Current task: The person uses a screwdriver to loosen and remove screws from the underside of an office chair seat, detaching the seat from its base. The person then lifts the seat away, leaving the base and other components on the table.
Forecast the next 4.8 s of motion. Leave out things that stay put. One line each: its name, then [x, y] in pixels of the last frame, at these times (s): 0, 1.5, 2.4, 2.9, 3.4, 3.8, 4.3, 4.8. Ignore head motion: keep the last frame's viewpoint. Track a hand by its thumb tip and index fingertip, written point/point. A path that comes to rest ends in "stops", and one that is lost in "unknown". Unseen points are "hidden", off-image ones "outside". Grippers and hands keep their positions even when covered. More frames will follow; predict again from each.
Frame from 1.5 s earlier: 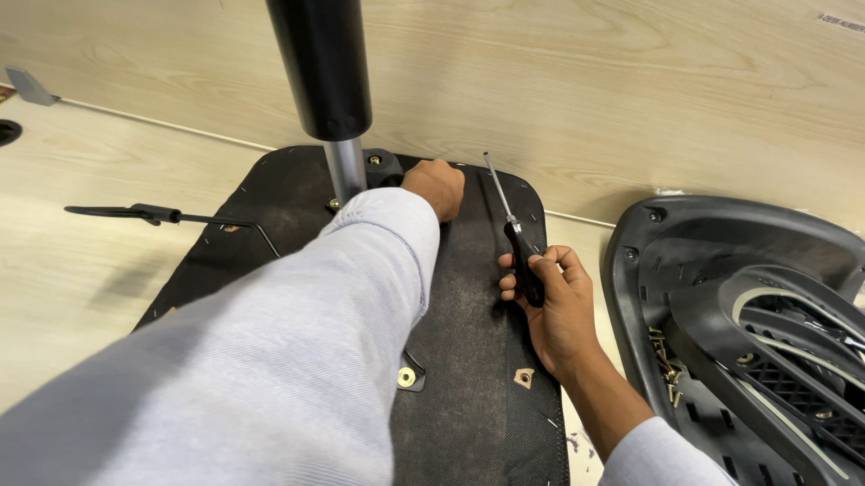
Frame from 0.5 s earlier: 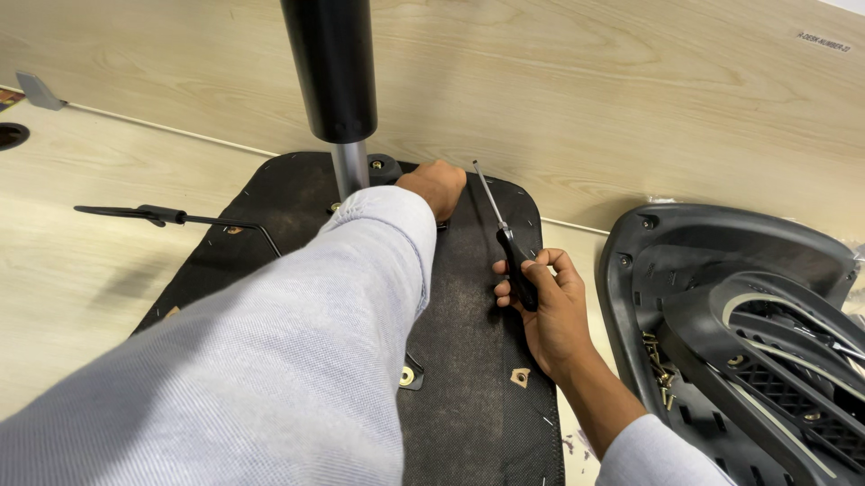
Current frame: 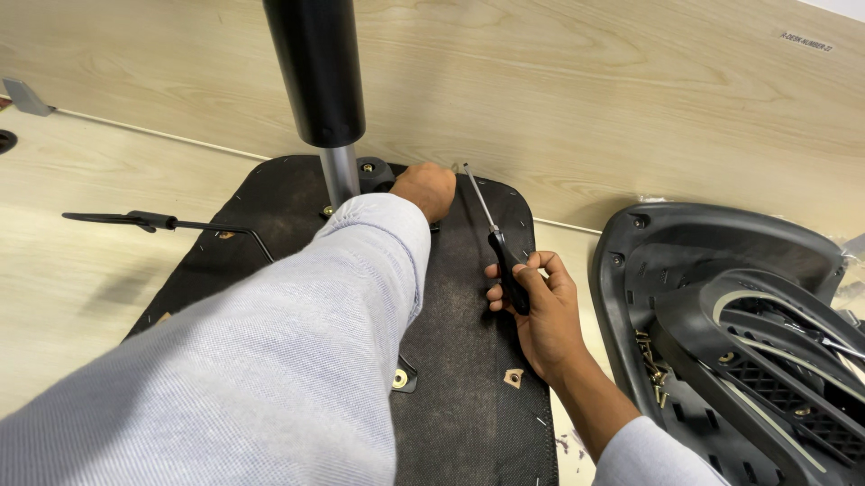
black-handled screwdriver: [497, 242] [512, 251] [550, 264] [592, 285] [660, 284] [744, 303] [766, 307] [764, 308]
brass screw: hidden hidden [487, 228] [545, 237] [591, 243] [679, 264] [647, 308] [655, 350]
left hand: [436, 200]/[436, 195] [454, 206]/[447, 207] [488, 241]/[477, 222] [545, 244]/[541, 234] [591, 245]/[584, 245] [678, 266]/[671, 263] [646, 310]/[639, 305] [655, 357]/[647, 348]
right hand: [520, 263]/[528, 267] [534, 272]/[541, 273] [572, 289]/[577, 292] [611, 310]/[618, 316] [681, 311]/[690, 317] [759, 330]/[767, 338] [782, 336]/[794, 343] [785, 335]/[795, 341]

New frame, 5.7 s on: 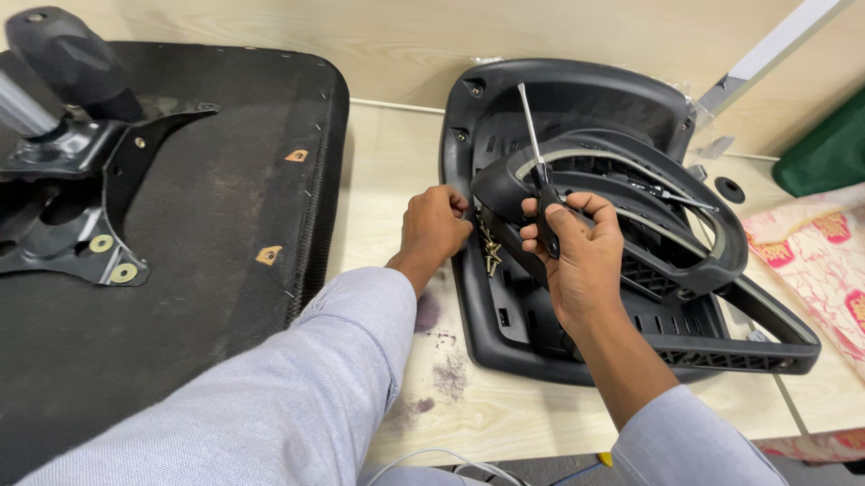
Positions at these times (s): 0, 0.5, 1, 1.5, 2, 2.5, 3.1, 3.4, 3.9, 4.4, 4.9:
black-handled screwdriver: [543, 178] [348, 127] outside outside outside outside outside outside outside outside outside
left hand: [464, 224]/[462, 209] [350, 148]/[348, 134] outside outside outside outside/[6, 155] outside outside outside/[13, 109] outside outside
right hand: [554, 207]/[569, 199] [411, 161]/[423, 129] outside outside outside outside outside outside outside outside outside

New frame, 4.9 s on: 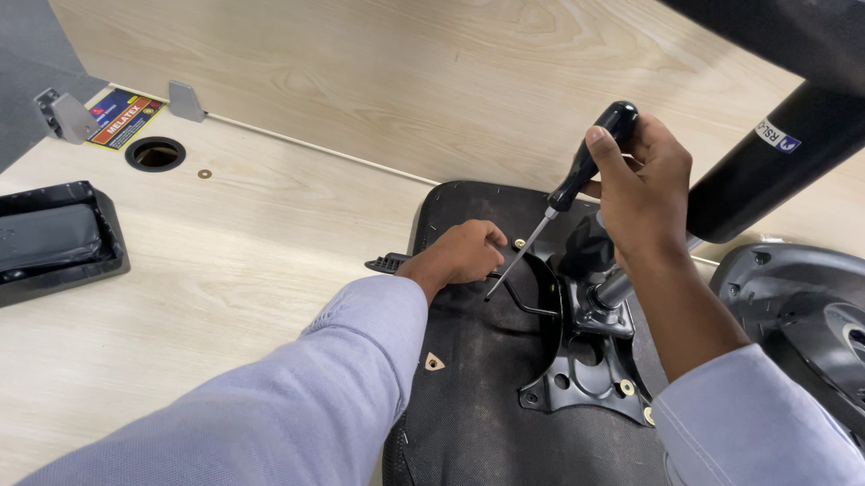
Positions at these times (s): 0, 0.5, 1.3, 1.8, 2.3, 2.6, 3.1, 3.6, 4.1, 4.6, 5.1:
black-handled screwdriver: [561, 200] [547, 173] [531, 200] [599, 136] [587, 158] [585, 163] [584, 165] [580, 163] [542, 151] [544, 149] [546, 163]
left hand: [493, 258]/[501, 244] [495, 264]/[502, 258] [487, 259]/[493, 248] [502, 252]/[523, 212] [519, 253]/[530, 226] [515, 260]/[530, 231] [514, 263]/[527, 233] [513, 257]/[527, 231] [516, 257]/[524, 234] stops
right hand: [594, 130]/[598, 121] [561, 101]/[566, 100] [539, 133]/[538, 132] [625, 70]/[642, 61] [609, 104]/[627, 85] [605, 110]/[626, 92] [611, 118]/[641, 81] [595, 120]/[621, 71] [542, 108]/[542, 71] [544, 107]/[541, 77] [544, 129]/[550, 96]

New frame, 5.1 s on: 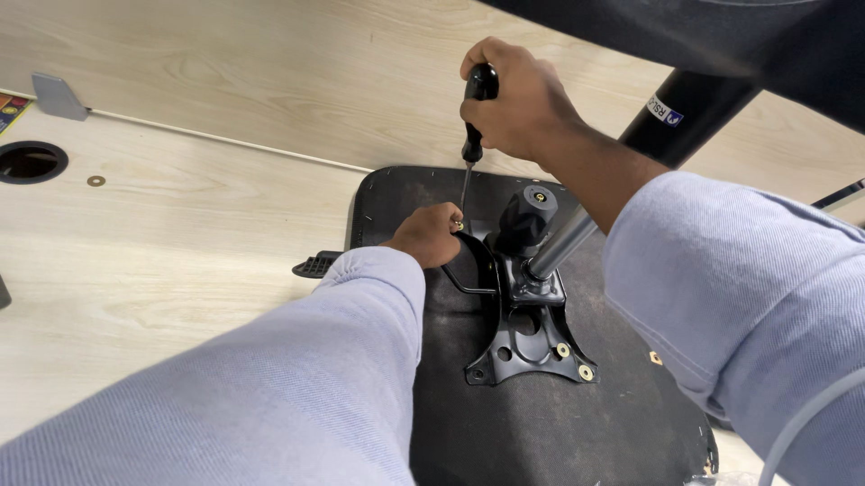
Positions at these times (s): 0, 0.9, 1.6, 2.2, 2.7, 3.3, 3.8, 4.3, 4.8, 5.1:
black-handled screwdriver: [473, 146] [487, 140] [503, 155] [504, 153] [508, 152] [513, 150] [513, 151] [513, 149] stops
left hand: [450, 242]/[458, 221] [448, 243]/[452, 205] [457, 245]/[464, 208] [457, 243]/[465, 203] [455, 252]/[462, 193] [462, 259]/[465, 207] [460, 258]/[465, 199] [460, 263]/[458, 199] stops
right hand: [469, 111]/[473, 77] [476, 89]/[494, 55] [487, 106]/[521, 77] [492, 106]/[526, 73] [507, 107]/[537, 55] [510, 96]/[551, 64] [515, 104]/[542, 80] [517, 93]/[543, 64] [526, 91]/[548, 62] [544, 94]/[561, 46]

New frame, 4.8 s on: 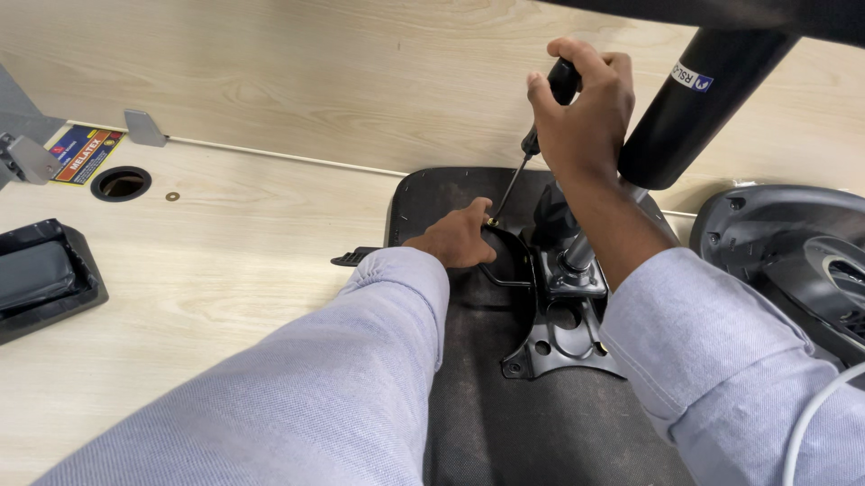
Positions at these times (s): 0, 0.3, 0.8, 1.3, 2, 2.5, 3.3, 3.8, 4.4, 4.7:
black-handled screwdriver: [532, 142] [536, 141] [532, 141] [523, 139] [523, 140] [519, 137] [516, 138] [517, 139] [518, 136] [516, 129]
left hand: [488, 258]/[485, 202] [489, 259]/[485, 203] [488, 259]/[485, 203] [488, 260]/[485, 205] [488, 259]/[486, 207] [487, 259]/[484, 204] [486, 260]/[484, 206] [487, 259]/[485, 207] [525, 163]/[518, 128] [526, 132]/[517, 93]
right hand: [537, 81]/[556, 49] [555, 82]/[568, 32] [556, 80]/[567, 40] [521, 82]/[543, 44] [524, 85]/[550, 48] [524, 76]/[549, 33] [522, 81]/[538, 50] [518, 78]/[532, 51] [535, 70]/[541, 33] [519, 68]/[533, 37]

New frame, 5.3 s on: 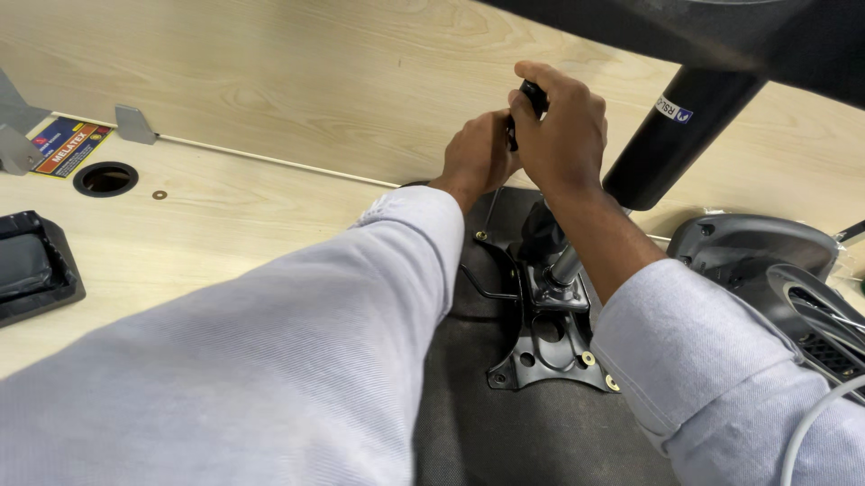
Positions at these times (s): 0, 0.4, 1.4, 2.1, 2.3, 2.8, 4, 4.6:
black-handled screwdriver: [511, 149] [510, 154] [521, 158] [516, 160] [514, 158] [518, 158] [513, 161] [504, 166]
left hand: [530, 149]/[521, 125] [518, 158]/[515, 138] [539, 167]/[532, 140] [541, 153]/[530, 134] [537, 160]/[532, 142] [542, 155]/[526, 140] [529, 167]/[525, 157] [518, 160]/[513, 146]
right hand: [514, 94]/[522, 66] [514, 100]/[525, 76] [538, 100]/[528, 90] [526, 107]/[517, 96] [526, 105]/[516, 93] [525, 116]/[524, 101] [519, 123]/[519, 102] [497, 119]/[499, 103]

